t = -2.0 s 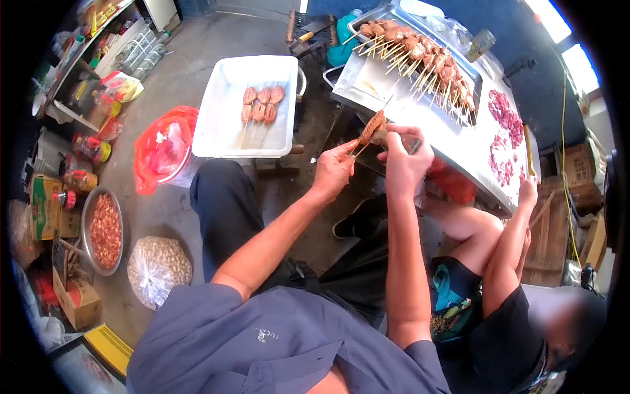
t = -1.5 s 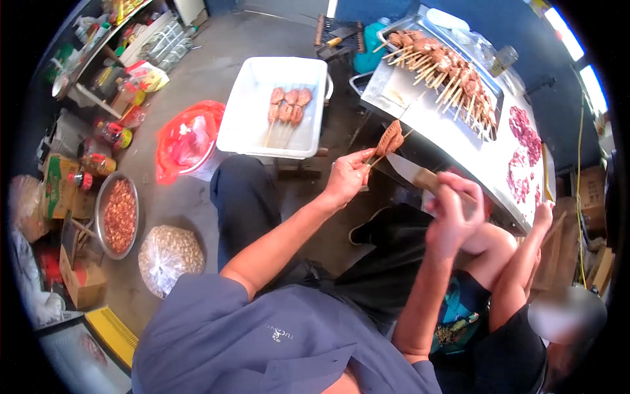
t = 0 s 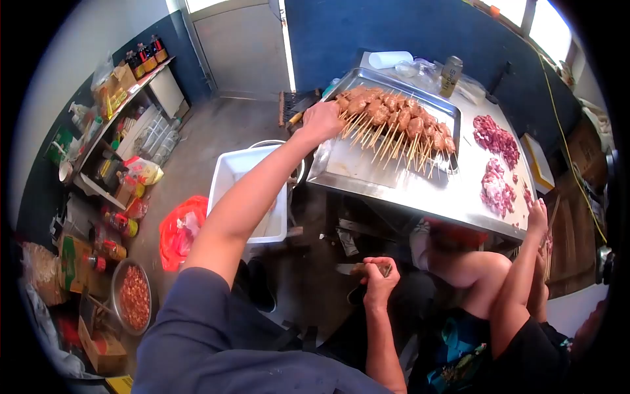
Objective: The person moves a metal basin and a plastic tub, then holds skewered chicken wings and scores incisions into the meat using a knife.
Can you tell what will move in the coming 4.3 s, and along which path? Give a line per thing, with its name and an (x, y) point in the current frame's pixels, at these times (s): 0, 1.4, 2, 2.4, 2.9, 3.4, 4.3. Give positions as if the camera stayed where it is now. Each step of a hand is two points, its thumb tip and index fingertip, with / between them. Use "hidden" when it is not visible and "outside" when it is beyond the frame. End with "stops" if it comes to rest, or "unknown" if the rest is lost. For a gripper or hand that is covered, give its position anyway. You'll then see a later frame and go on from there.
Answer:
wooden-handled knife: (360, 269) (356, 272) (353, 274) (352, 275) (351, 278) (350, 278) (369, 273)
bunch of chicken wing skewers: hidden (377, 111) (372, 110) (374, 117) (379, 122) (353, 180) (337, 201)
left hand: (339, 121)/(334, 119) (374, 121)/(365, 120) (362, 111)/(358, 114) (356, 124)/(359, 135) (369, 131)/(378, 146) (326, 230)/(335, 234) (321, 240)/(326, 241)
right hand: (371, 264)/(373, 261) (368, 266)/(372, 264) (366, 268)/(370, 264) (362, 268)/(366, 266) (362, 269)/(366, 267) (362, 270)/(364, 268) (391, 278)/(398, 274)

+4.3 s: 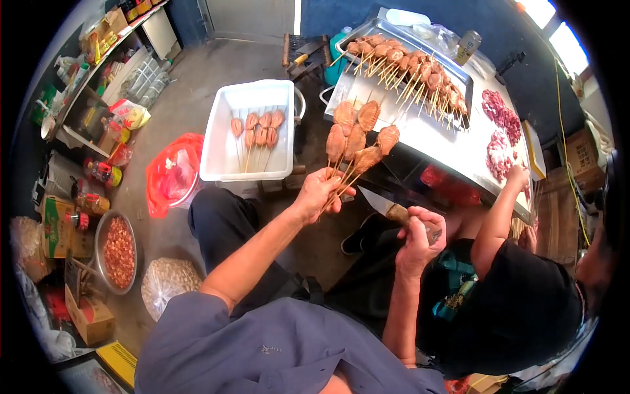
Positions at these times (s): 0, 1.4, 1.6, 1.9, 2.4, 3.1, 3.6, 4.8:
wooden-handled knife: (394, 211) (429, 186) (423, 180) (421, 175) (403, 144) (395, 167) (390, 174) (404, 189)
bunch of chicken wing skewers: (358, 136) (355, 159) (355, 157) (356, 157) (358, 159) (363, 160) stops
left hand: (338, 175)/(342, 178) (349, 197)/(346, 201) (349, 196)/(346, 200) (349, 196)/(347, 202) (349, 196)/(347, 201) (356, 195)/(352, 203) (354, 195)/(350, 203) (352, 199)/(350, 205)
right hand: (415, 218)/(423, 215) (453, 199)/(463, 195) (445, 188)/(455, 184) (441, 179)/(449, 175) (411, 127)/(412, 127) (416, 159)/(418, 156) (408, 173)/(411, 171) (428, 180)/(433, 178)

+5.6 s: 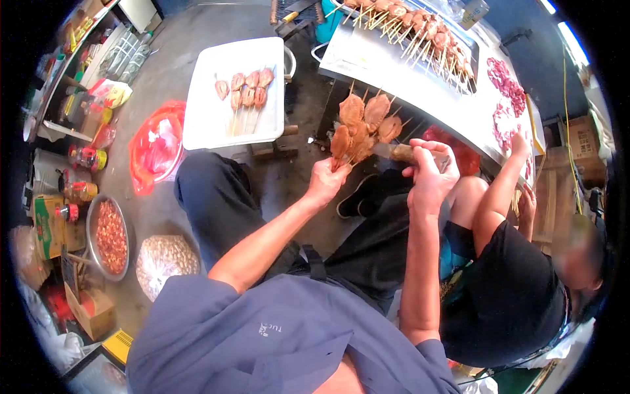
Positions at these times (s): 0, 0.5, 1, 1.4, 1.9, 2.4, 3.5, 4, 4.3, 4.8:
wooden-handled knife: (400, 153) (389, 128) (390, 109) (388, 122) (378, 129) (428, 162) (412, 90) (386, 105) (403, 112) (396, 115)
bunch of chicken wing skewers: (361, 127) (353, 103) (363, 99) (369, 100) (370, 98) (369, 101) (363, 122) stops
left hand: (350, 165)/(346, 173) (350, 145)/(349, 153) (359, 134)/(360, 135) (358, 138)/(360, 138) (360, 135)/(360, 141) (359, 138)/(359, 143) (346, 158)/(348, 170) stops
right hand: (420, 145)/(423, 144) (410, 124)/(411, 122) (398, 96)/(398, 99) (404, 112)/(406, 111) (388, 129)/(391, 124) (463, 173)/(473, 167) (426, 78)/(425, 75) (394, 97)/(395, 96) (421, 105)/(428, 98) (408, 109)/(412, 104)

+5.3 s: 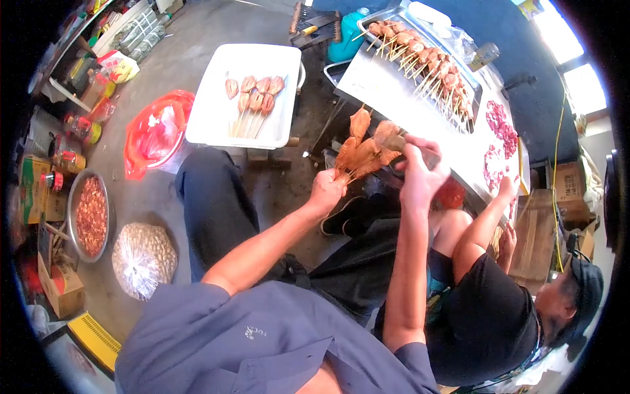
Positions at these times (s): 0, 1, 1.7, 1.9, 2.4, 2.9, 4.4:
wooden-handled knife: (396, 143) (415, 177) (378, 157) (375, 159) (369, 163) (369, 165) (420, 151)
right hand: (410, 144)/(413, 140) (440, 181)/(449, 178) (389, 153)/(390, 149) (386, 155)/(388, 151) (373, 162)/(376, 160) (383, 162)/(384, 159) (440, 157)/(448, 153)

